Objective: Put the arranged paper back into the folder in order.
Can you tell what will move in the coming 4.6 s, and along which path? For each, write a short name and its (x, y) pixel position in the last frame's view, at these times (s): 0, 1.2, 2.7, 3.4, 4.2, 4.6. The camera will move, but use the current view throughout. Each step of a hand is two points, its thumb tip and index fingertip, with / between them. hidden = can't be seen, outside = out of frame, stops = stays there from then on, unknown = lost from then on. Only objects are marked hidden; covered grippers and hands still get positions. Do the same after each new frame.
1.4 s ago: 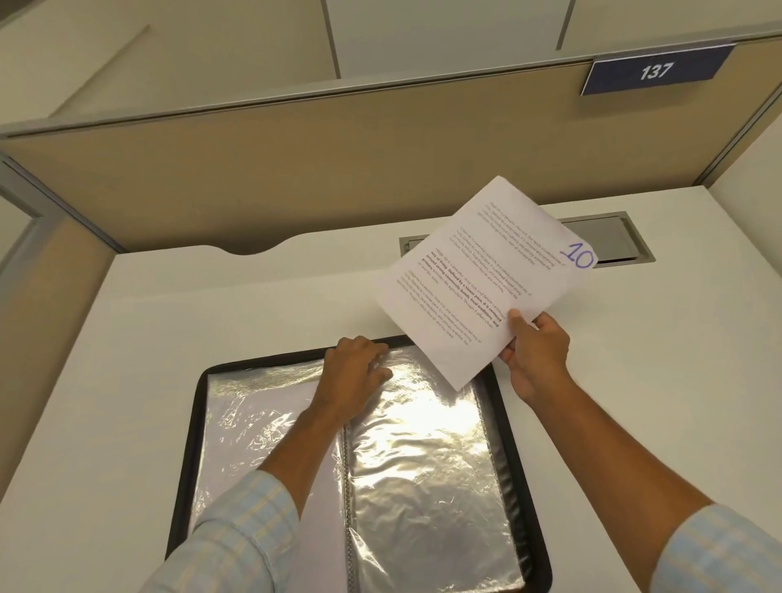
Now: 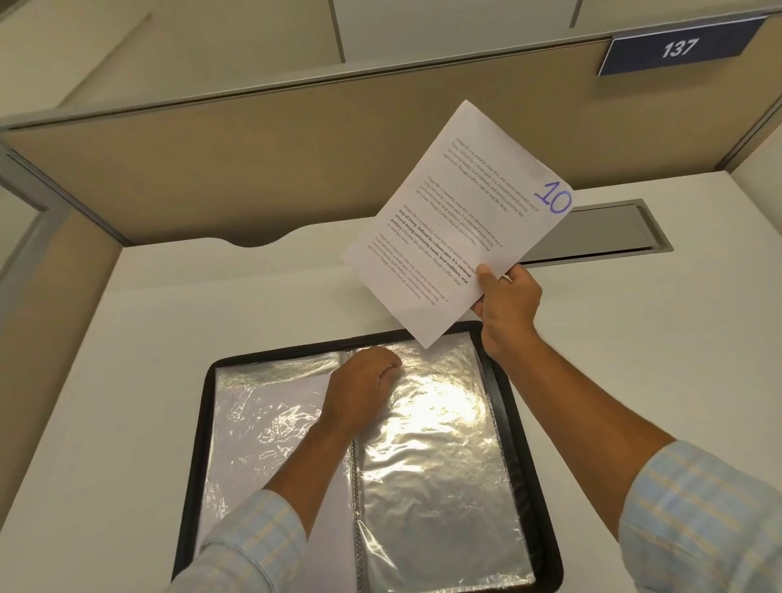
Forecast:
printed sheet numbered 10: (457, 225) (425, 240) (422, 292) (412, 326) (415, 346) (422, 406)
left hand: (398, 368)/(398, 372) (411, 374)/(407, 374) (373, 361)/(376, 364) (416, 358)/(413, 356) (408, 265)/(413, 267) (417, 312)/(419, 321)
right hand: (479, 269)/(487, 255) (456, 272)/(458, 263) (448, 304)/(446, 282) (439, 327)/(432, 308) (471, 338)/(472, 335) (478, 342)/(477, 330)

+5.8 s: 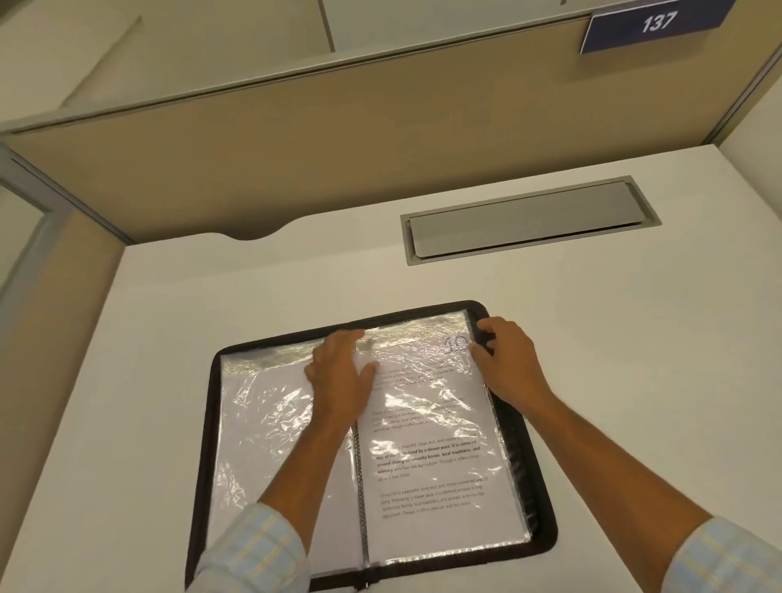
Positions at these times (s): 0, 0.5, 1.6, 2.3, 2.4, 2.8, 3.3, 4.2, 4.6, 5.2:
left hand: (372, 368)/(356, 339) (278, 452)/(248, 438) (214, 495)/(219, 480) (214, 485)/(211, 480) (215, 490)/(217, 491) (214, 479)/(220, 483) (263, 476)/(259, 482) (261, 459)/(272, 460) (303, 460)/(313, 458) (362, 460)/(392, 474)
right hand: (472, 349)/(478, 329) (412, 462)/(417, 420) (273, 493)/(278, 508) (477, 463)/(490, 488) (491, 469)/(501, 488) (447, 472)/(453, 448) (220, 529)/(262, 460) (489, 461)/(472, 457) (485, 446)/(492, 435) (471, 459)/(471, 444)

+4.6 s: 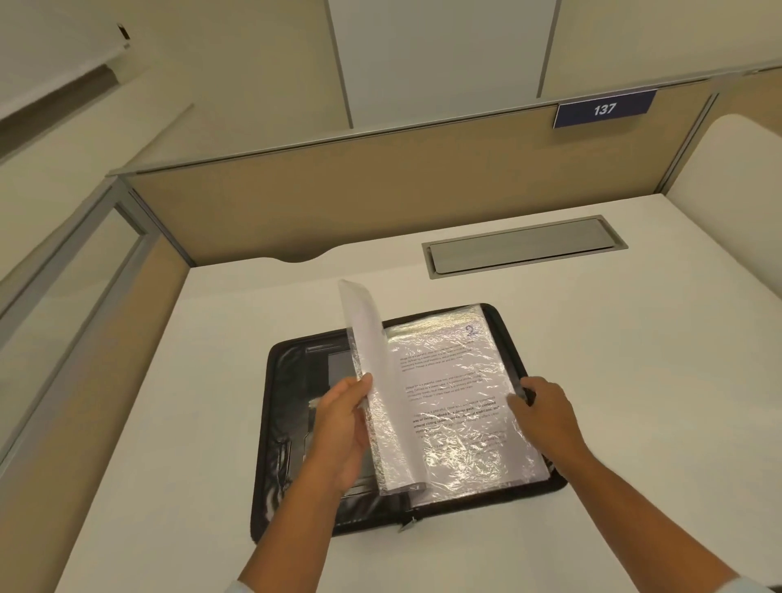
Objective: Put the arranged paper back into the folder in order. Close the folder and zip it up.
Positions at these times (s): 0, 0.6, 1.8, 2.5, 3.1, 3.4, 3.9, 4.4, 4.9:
black zip folder with blue stripe: (396, 413) (396, 413) (396, 413) (392, 418) (426, 401) (442, 391) (444, 392) (431, 380) (430, 379)
left hand: (377, 381)/(381, 384) (417, 387)/(438, 405) (296, 436)/(261, 434) (270, 389)/(266, 385) (395, 372)/(394, 340) (455, 379)/(442, 352) (409, 400)/(404, 385) (374, 450)/(371, 448) (382, 453)/(371, 448)
right hand: (507, 390)/(511, 387) (496, 402)/(495, 392) (508, 421)/(529, 399) (505, 419)/(534, 404) (502, 385)/(502, 393) (482, 356)/(469, 367) (487, 374)/(481, 368) (488, 376)/(481, 375) (480, 402)/(492, 381)

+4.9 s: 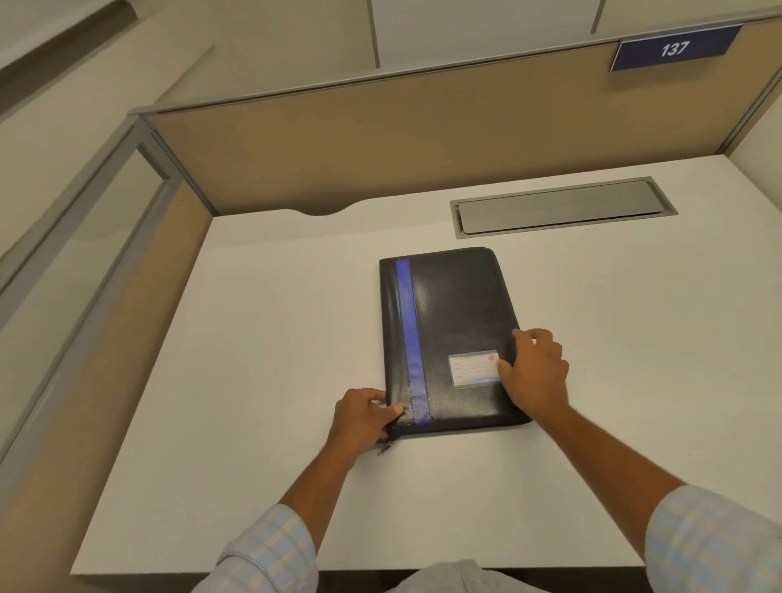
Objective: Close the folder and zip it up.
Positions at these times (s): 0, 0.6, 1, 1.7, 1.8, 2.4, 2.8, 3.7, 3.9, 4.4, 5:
black zip folder with blue stripe: (452, 339) (453, 337) (451, 339) (444, 340) (445, 341) (442, 336) (441, 341) (445, 348) (440, 337) (404, 343) (411, 345)
left hand: (401, 407)/(389, 402) (380, 441)/(388, 437) (379, 440)/(387, 436) (356, 432)/(366, 429) (357, 432)/(366, 429) (436, 427)/(427, 384) (487, 434)/(495, 386) (425, 447)/(450, 404) (368, 410)/(389, 377) (441, 324)/(445, 280) (437, 320)/(456, 293)
right hand: (502, 365)/(516, 345) (388, 451)/(408, 462) (394, 442)/(393, 457) (465, 440)/(465, 454) (484, 441)/(484, 455) (528, 429)/(526, 431) (527, 418)/(527, 425) (538, 301)/(543, 304) (531, 283)/(536, 288) (486, 273)/(489, 276) (559, 275)/(561, 275)

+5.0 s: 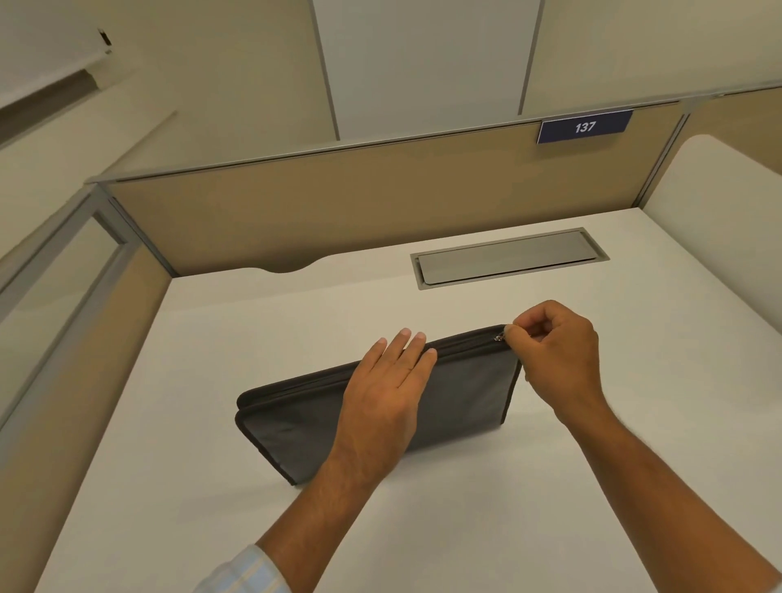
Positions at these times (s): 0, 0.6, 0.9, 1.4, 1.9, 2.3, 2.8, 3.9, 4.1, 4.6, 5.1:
black zip folder with blue stripe: (381, 403) (389, 405) (392, 406) (391, 406) (388, 409) (397, 405) (414, 364) (389, 361) (391, 366) (402, 376) (401, 375)
left hand: (405, 376)/(421, 349) (416, 372)/(422, 354) (418, 371)/(424, 357) (418, 372)/(425, 364) (422, 381)/(426, 355) (380, 381)/(373, 367) (420, 385)/(417, 374) (323, 377)/(334, 375) (327, 380)/(339, 379) (343, 383)/(348, 385) (361, 404)/(342, 391)
right hand: (513, 327)/(515, 328) (523, 355)/(523, 359) (524, 356)/(526, 360) (526, 381)/(523, 382) (518, 416)/(515, 420) (493, 425)/(489, 434) (437, 335)/(439, 335) (455, 375)/(455, 374) (455, 382)/(458, 379) (461, 388)/(465, 389) (461, 391)/(473, 367)

